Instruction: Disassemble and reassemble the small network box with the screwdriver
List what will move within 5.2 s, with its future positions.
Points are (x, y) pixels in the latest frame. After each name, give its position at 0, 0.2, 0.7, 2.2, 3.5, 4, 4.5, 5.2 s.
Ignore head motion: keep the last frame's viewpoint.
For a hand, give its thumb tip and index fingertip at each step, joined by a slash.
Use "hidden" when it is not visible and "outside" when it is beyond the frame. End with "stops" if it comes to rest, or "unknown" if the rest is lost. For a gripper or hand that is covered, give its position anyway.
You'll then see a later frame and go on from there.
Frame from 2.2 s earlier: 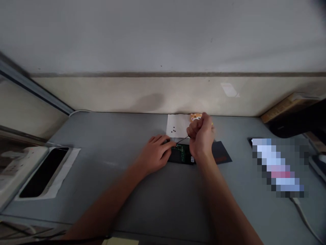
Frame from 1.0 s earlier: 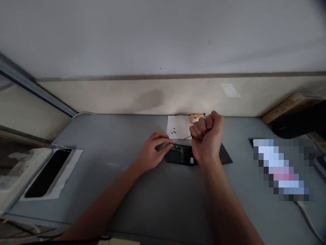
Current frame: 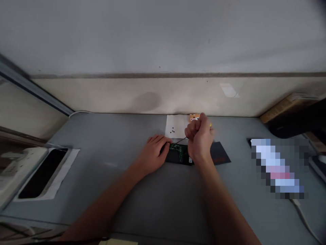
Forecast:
black and yellow screwdriver: (188, 135) (187, 136) (181, 130) (189, 137) hidden (166, 148) (232, 145) (183, 136)
network box base with green circuit board: (179, 154) (177, 155) (175, 159) (191, 197) (210, 205) (210, 205) (210, 205) (184, 164)
right hand: (201, 109)/(202, 130) (199, 109)/(200, 131) (189, 111)/(175, 122) (188, 120)/(194, 126) unknown

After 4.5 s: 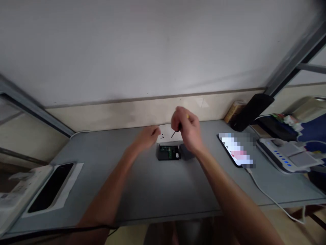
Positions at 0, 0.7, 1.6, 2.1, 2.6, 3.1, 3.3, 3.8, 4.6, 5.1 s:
black and yellow screwdriver: (179, 127) (166, 134) (170, 130) (169, 129) (170, 129) (166, 131) (184, 126) (197, 145) (192, 125) (179, 132)
network box base with green circuit board: (169, 152) (165, 146) (167, 150) (168, 150) (167, 149) (166, 150) (166, 151) (167, 152) (169, 149) (174, 143)
dark gray network box cover: (187, 152) (187, 152) (187, 152) (187, 152) (187, 152) (187, 152) (187, 152) (186, 146) (177, 150) (177, 149)
left hand: (157, 133)/(157, 138) (159, 145)/(162, 148) (160, 149)/(163, 151) (159, 148)/(163, 149) (159, 148)/(163, 149) (159, 148)/(164, 149) (160, 148)/(164, 148) (163, 160)/(164, 139) (169, 161)/(170, 144) (169, 155)/(169, 148)
right hand: (172, 110)/(175, 127) (165, 115)/(168, 128) (167, 119)/(168, 126) (172, 118)/(166, 125) (171, 118)/(166, 122) (170, 118)/(164, 118) (175, 126)/(170, 122) (190, 155)/(184, 142) (189, 119)/(184, 123) (182, 125)/(179, 132)

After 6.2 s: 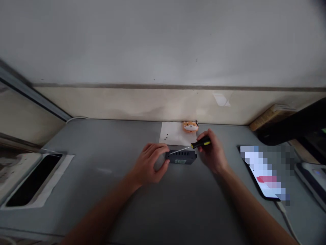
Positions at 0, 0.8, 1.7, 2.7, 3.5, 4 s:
black and yellow screwdriver: (197, 144) (196, 145) (197, 142) (191, 137) (194, 143) (195, 143)
left hand: (166, 158)/(170, 152) (169, 157)/(174, 149) (169, 159)/(171, 160) (160, 151)/(167, 148) (163, 148)/(165, 149) (164, 148)/(165, 150)
right hand: (208, 128)/(198, 141) (206, 129)/(198, 142) (209, 125)/(199, 137) (206, 129)/(193, 136) (209, 127)/(196, 140) (211, 128)/(197, 140)

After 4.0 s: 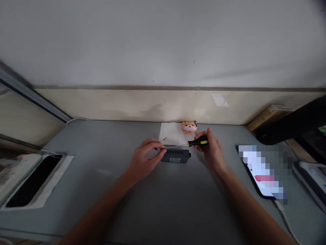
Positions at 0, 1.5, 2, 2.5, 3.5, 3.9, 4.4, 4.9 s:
black and yellow screwdriver: (193, 143) (213, 146) (211, 144) (215, 133) (201, 132) (206, 130) (207, 130) (203, 135)
network box base with green circuit board: (175, 158) (181, 158) (183, 159) (183, 158) (177, 159) (178, 160) (179, 162) (178, 159)
dark gray network box cover: (176, 153) (182, 154) (184, 154) (184, 153) (178, 149) (179, 151) (179, 168) (178, 162)
left hand: (163, 148)/(164, 150) (178, 157)/(185, 156) (178, 158)/(186, 157) (175, 160)/(187, 157) (164, 150)/(167, 149) (168, 158)/(170, 149) (168, 165)/(170, 157) (165, 152)/(170, 154)
right hand: (208, 127)/(195, 140) (229, 143)/(205, 136) (223, 136)/(214, 137) (231, 120)/(216, 128) (217, 122)/(204, 129) (222, 121)/(210, 128) (224, 121)/(211, 128) (219, 124)/(207, 130)

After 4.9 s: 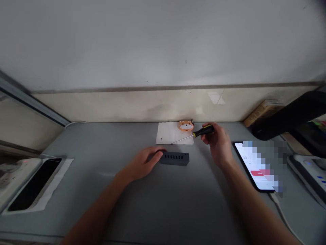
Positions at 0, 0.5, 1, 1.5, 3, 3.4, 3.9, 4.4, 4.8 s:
black and yellow screwdriver: (198, 133) (189, 139) (188, 139) (186, 133) (199, 136) (198, 136) (199, 135) (200, 135) (201, 137)
network box base with green circuit board: (174, 157) (174, 158) (174, 158) (174, 158) (171, 153) (171, 153) (171, 153) (165, 152) (165, 152)
dark gray network box cover: (174, 160) (174, 160) (174, 160) (174, 160) (172, 155) (172, 155) (172, 155) (165, 154) (165, 154)
left hand: (161, 151)/(167, 153) (152, 150)/(160, 151) (152, 153)/(163, 154) (150, 152)/(162, 152) (165, 156)/(173, 151) (166, 156)/(176, 148) (165, 155)/(175, 149) (138, 139)/(145, 139) (136, 142)/(140, 143)
right hand: (212, 121)/(202, 128) (200, 126)/(192, 134) (199, 127)/(191, 134) (195, 127)/(189, 130) (211, 123)/(204, 129) (209, 123)/(203, 129) (210, 122)/(204, 130) (211, 122)/(204, 130) (212, 124)/(204, 133)

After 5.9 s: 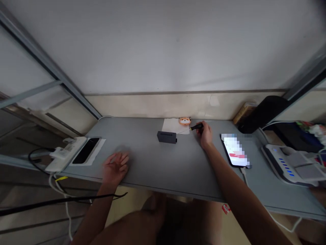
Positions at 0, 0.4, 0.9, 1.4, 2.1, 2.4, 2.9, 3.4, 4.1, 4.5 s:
black and yellow screwdriver: (195, 127) (196, 127) (195, 128) (194, 128) (194, 126) (193, 125) (198, 124) (184, 137) (178, 138) (174, 140)
dark gray network box cover: (167, 138) (167, 138) (167, 138) (167, 138) (166, 136) (169, 138) (170, 134) (170, 135) (169, 131) (169, 131)
left hand: (117, 151)/(121, 163) (112, 148)/(112, 160) (115, 161)/(112, 171) (122, 151)/(117, 160) (161, 136)/(164, 130) (163, 140)/(163, 133) (165, 136)/(165, 132) (165, 137)/(167, 135) (159, 145)/(163, 139) (160, 144)/(165, 140)
right hand: (202, 118)/(196, 124) (205, 118)/(197, 125) (202, 119)/(197, 125) (201, 119)/(197, 124) (202, 117)/(197, 122) (200, 117)/(197, 121) (208, 116)/(203, 122) (186, 134)/(183, 138) (180, 137)/(177, 139) (175, 138)/(173, 140)

